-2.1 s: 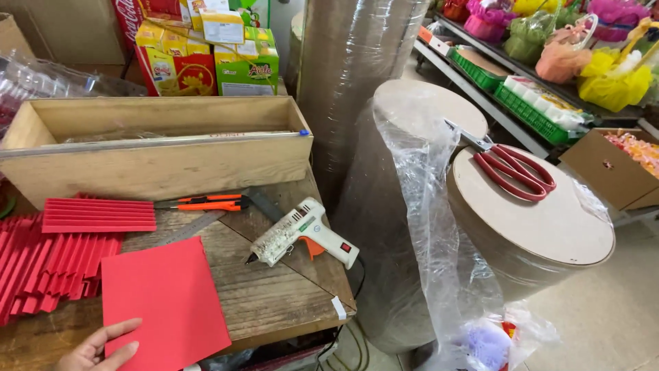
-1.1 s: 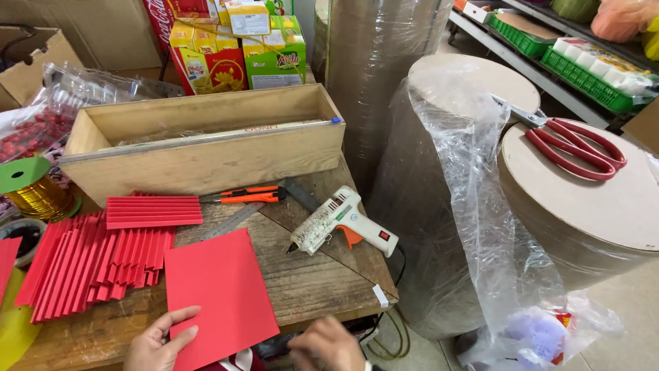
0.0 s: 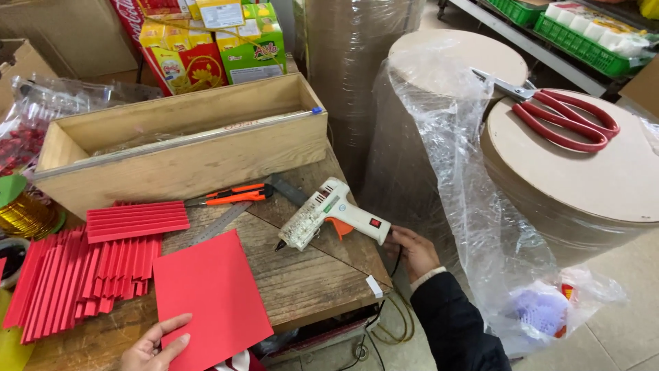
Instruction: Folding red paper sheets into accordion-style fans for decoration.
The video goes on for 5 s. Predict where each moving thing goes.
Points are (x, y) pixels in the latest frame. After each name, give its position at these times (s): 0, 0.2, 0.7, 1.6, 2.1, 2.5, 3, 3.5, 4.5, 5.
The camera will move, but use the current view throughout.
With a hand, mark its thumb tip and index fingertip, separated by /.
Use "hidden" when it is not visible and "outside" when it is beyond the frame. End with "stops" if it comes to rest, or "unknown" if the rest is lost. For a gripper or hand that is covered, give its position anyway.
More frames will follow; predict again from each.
red paper sheet: (211, 298) (212, 297) (212, 298) (214, 299) (231, 289) (219, 280) (220, 272) (222, 271) (205, 275) (204, 276)
left hand: (188, 335)/(190, 315) (186, 335)/(190, 316) (187, 336)/(191, 317) (192, 334)/(193, 314) (211, 323)/(209, 304) (212, 306)/(208, 290) (233, 326)/(233, 323) (228, 313)/(228, 319) (264, 342)/(224, 317) (277, 341)/(221, 317)
right hand: (393, 232)/(389, 227) (395, 230)/(390, 224) (375, 231)/(374, 238) (368, 262)/(376, 242) (378, 218)/(384, 209) (250, 326)/(243, 317) (253, 315)/(247, 311) (258, 304)/(250, 295) (247, 351)/(228, 314) (248, 349)/(223, 316)

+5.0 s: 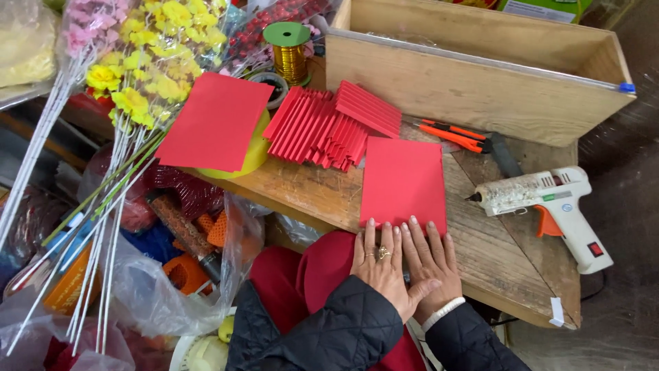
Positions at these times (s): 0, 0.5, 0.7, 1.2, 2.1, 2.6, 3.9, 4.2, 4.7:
red paper sheet: (404, 185) (402, 185) (402, 186) (403, 187) (403, 186) (402, 188) (407, 195) (410, 203) (399, 285)
left hand: (439, 282)/(397, 228) (440, 281)/(396, 226) (440, 282)/(396, 227) (439, 284)/(394, 230) (436, 280)/(392, 228) (448, 287)/(416, 229) (372, 278)/(356, 242) (358, 294)/(343, 266) (368, 319)/(375, 296)
right hand: (400, 268)/(403, 229) (401, 268)/(402, 229) (403, 270)/(405, 229) (403, 271)/(416, 231) (406, 266)/(404, 227) (432, 288)/(444, 235) (382, 260)/(389, 229) (387, 253)/(391, 240) (433, 367)/(463, 330)

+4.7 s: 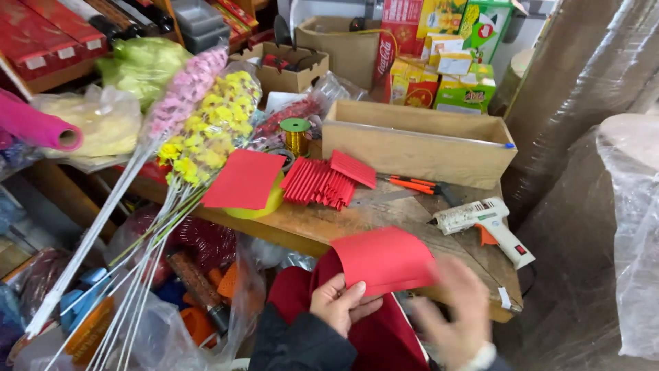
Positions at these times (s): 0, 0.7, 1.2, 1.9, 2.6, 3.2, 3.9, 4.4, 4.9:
red paper sheet: (383, 261) (407, 260) (431, 261) (481, 328) outside (390, 231) (435, 291) (418, 301) (411, 309)
left hand: (364, 286)/(368, 273) (400, 315)/(395, 294) (399, 330)/(396, 310) outside/(460, 334) (428, 348)/(385, 265) (382, 287)/(359, 260) outside/(437, 330) outside/(435, 345) outside/(438, 358)
right hand: (408, 298)/(423, 270) (444, 316)/(450, 298) (469, 342)/(500, 282) (555, 331)/(582, 281) (521, 337)/(504, 317) (446, 362)/(476, 327) outside/(483, 348) outside/(472, 352) outside/(469, 361)

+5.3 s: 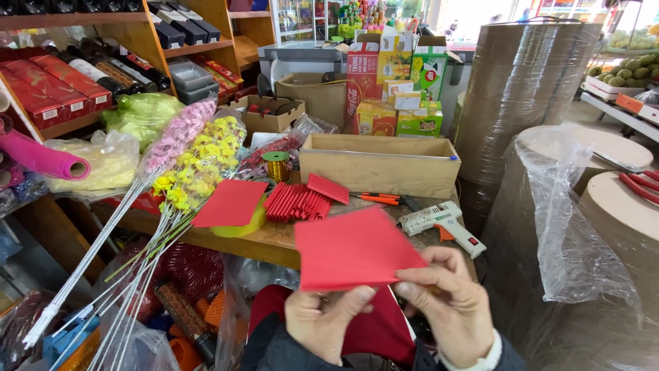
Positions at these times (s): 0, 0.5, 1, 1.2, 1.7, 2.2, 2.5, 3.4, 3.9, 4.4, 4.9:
red paper sheet: (356, 250) (366, 275) (388, 322) (387, 322) (393, 322) (385, 311) (353, 301) (358, 328) (359, 323) (356, 318) (332, 299)
left hand: (368, 291)/(354, 273) (352, 288)/(340, 262) (376, 301)/(375, 295) (374, 297)/(372, 296) (384, 294)/(380, 291) (355, 285)/(346, 284) (338, 259)/(342, 257) (374, 289)/(366, 258) (358, 282)/(350, 259) (362, 273)/(360, 250) (327, 231)/(318, 209)
right hand: (401, 291)/(401, 275) (407, 288)/(404, 277) (396, 300)/(392, 287) (401, 294)/(400, 292) (400, 287)/(399, 291) (437, 265)/(427, 266) (419, 292)/(411, 292) (374, 301)/(386, 315) (380, 314)/(388, 323) (356, 286)/(369, 296) (412, 300)/(420, 317)

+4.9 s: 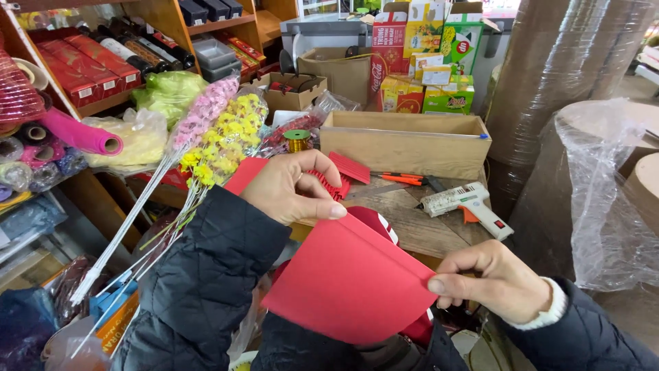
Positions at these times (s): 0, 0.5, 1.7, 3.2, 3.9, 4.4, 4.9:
red paper sheet: (348, 278) (364, 292) (357, 178) (362, 192) (347, 212) (336, 237) (347, 230)
left hand: (344, 210)/(335, 187) (381, 256)/(375, 203) (322, 210)/(315, 222) (386, 251)/(381, 234) (382, 259)/(379, 241) (382, 258)/(381, 245) (383, 259)/(385, 255)
right hand: (432, 284)/(439, 301) (419, 268)/(427, 272) (455, 208)/(451, 200) (410, 249)/(433, 219) (401, 266)/(402, 243) (408, 263)/(410, 248) (395, 263)/(393, 247)

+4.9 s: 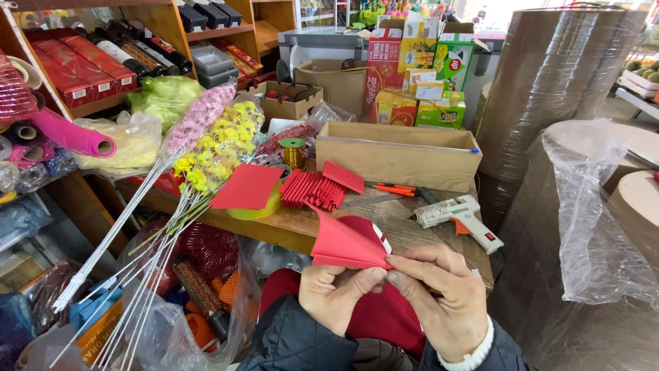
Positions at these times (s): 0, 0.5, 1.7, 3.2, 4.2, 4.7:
red paper sheet: (345, 242) (337, 246) (348, 256) (350, 284) (389, 277) (392, 277)
left hand: (381, 272)/(383, 268) (382, 269)/(383, 263) (383, 271)/(383, 266) (331, 216)/(328, 218) (294, 196)/(283, 165) unknown
right hand: (392, 276)/(390, 261) (393, 276)/(389, 259) (393, 280)/(388, 260) (413, 285)/(407, 286) (436, 238)/(434, 237) (435, 240)/(431, 235)

